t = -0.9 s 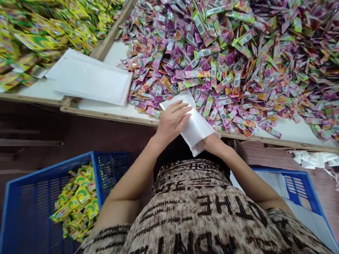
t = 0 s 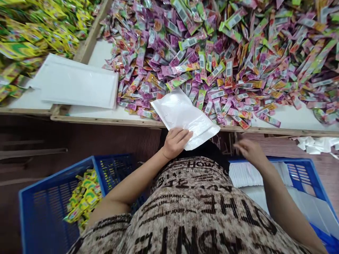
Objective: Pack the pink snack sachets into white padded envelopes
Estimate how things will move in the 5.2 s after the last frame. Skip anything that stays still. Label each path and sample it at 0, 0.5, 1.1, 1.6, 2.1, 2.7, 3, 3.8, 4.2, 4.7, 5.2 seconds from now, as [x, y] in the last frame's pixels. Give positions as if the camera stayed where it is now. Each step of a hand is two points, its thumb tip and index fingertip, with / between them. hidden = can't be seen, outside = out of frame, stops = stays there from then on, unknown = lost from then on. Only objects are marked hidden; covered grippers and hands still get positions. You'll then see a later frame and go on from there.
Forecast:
white padded envelope: [184, 118] [175, 116] [176, 117] [164, 113] hidden hidden hidden hidden hidden hidden hidden
bunch of pink snack sachets: hidden hidden hidden hidden hidden hidden hidden [235, 101] [227, 112] [219, 107] [190, 123]
left hand: [187, 141]/[193, 135] [171, 137]/[173, 137] [165, 129]/[165, 134] [161, 128]/[162, 119] [190, 121]/[186, 119] [185, 124]/[182, 121] [185, 124]/[182, 120] [184, 124]/[183, 121] [184, 125]/[184, 122] [185, 125]/[184, 122] [198, 122]/[199, 116]
right hand: [230, 142]/[228, 144] [197, 134]/[197, 133] [195, 126]/[203, 130] [187, 127]/[187, 120] unknown

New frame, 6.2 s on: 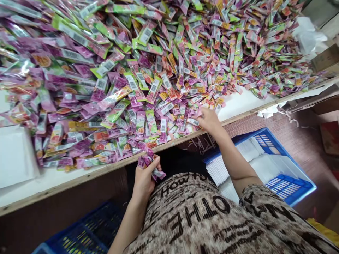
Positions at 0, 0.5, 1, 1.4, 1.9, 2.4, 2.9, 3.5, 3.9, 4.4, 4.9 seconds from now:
bunch of pink snack sachets: [150, 164] [157, 161] [160, 162] [158, 161] [155, 150] [147, 154] [104, 156] [101, 158] stops
left hand: [161, 157]/[158, 158] [168, 157]/[164, 157] [170, 156]/[166, 157] [169, 157]/[166, 156] [165, 148]/[164, 142] [161, 151]/[157, 151] [105, 154]/[102, 153] [100, 158]/[100, 146] [101, 158]/[99, 146] [100, 158]/[100, 146] [101, 157]/[102, 145]
right hand: [193, 118]/[195, 118] [219, 110]/[213, 107] [206, 109]/[206, 103] [209, 103]/[207, 97] [169, 139]/[170, 133] [185, 111]/[180, 114] [221, 93]/[227, 95] [200, 113]/[202, 107] [212, 114]/[215, 110] [188, 92]/[189, 89] unknown

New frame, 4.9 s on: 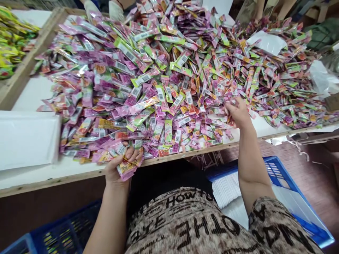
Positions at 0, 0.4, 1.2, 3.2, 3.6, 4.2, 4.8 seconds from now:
bunch of pink snack sachets: [121, 157] [117, 162] [162, 165] [70, 167] [68, 168] [74, 170] [133, 170]
left hand: [123, 158]/[124, 145] [127, 162]/[127, 153] [176, 175]/[171, 150] [97, 158]/[89, 154] [94, 157]/[82, 152] [93, 163]/[89, 154] [155, 168]/[149, 150]

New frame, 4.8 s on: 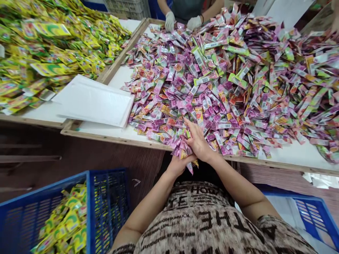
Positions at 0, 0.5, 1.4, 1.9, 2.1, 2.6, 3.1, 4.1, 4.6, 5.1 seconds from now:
white padded envelope: [96, 102] [96, 102] [92, 102] [171, 139] [165, 140] [168, 137] [166, 135] [161, 140] [168, 133] [165, 129]
bunch of pink snack sachets: [183, 149] [183, 147] [203, 146] [210, 129] [197, 144] [193, 145] [189, 142] [183, 144] [188, 147] [193, 150]
left hand: [198, 155]/[192, 138] [192, 152]/[193, 143] [123, 114]/[119, 110] [195, 146]/[195, 147] [185, 137]/[184, 138] [194, 140]/[195, 141] [188, 156]/[179, 149] [186, 145]/[174, 141] [187, 153]/[183, 154] [188, 147]/[184, 149]
right hand: [190, 140]/[184, 118] [180, 166]/[182, 141] [195, 153]/[201, 143] [199, 141]/[204, 128] [201, 145]/[200, 134] [192, 151]/[195, 139] [199, 148]/[194, 140] [191, 148]/[185, 140] unknown

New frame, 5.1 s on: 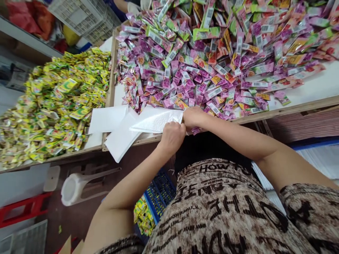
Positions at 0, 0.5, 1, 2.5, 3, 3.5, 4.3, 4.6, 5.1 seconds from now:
white padded envelope: [158, 121] [134, 114] [130, 118] [186, 125] [186, 123] [188, 121] [191, 119] stops
bunch of pink snack sachets: [193, 129] [174, 141] [168, 141] hidden hidden hidden hidden hidden hidden
left hand: [181, 129]/[182, 132] [149, 131]/[154, 121] [149, 137]/[162, 124] [192, 145]/[193, 144] [194, 144]/[194, 140] [202, 165]/[201, 163] [194, 144]/[205, 136] [204, 144]/[206, 138] [204, 147]/[200, 138]
right hand: [186, 128]/[185, 120] [164, 140]/[161, 131] [161, 141]/[159, 128] unknown

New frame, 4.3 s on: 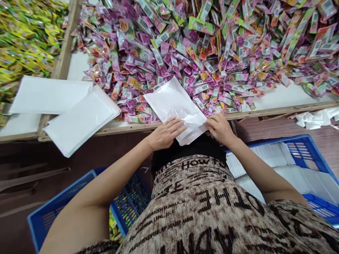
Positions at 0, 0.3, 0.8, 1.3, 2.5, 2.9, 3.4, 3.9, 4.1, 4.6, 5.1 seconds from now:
white padded envelope: [176, 110] [176, 111] [179, 111] [178, 111] [172, 110] [173, 111] [224, 91] hidden hidden hidden hidden
left hand: [176, 136]/[189, 128] [187, 137]/[190, 130] [187, 139]/[184, 129] [181, 137]/[186, 131] [161, 128]/[164, 131] [164, 125]/[161, 131] [185, 118]/[183, 117] [181, 115]/[177, 115] [182, 115]/[178, 115] [166, 113]/[166, 112] [200, 104]/[194, 102]
right hand: [207, 125]/[205, 124] [202, 133]/[199, 133] [185, 141]/[180, 143] [235, 134]/[236, 134] [193, 117]/[201, 127] [188, 116]/[192, 116] [255, 95]/[241, 107] [329, 29]/[317, 38] [268, 82]/[264, 83] [226, 100]/[225, 97] [217, 103]/[208, 102]

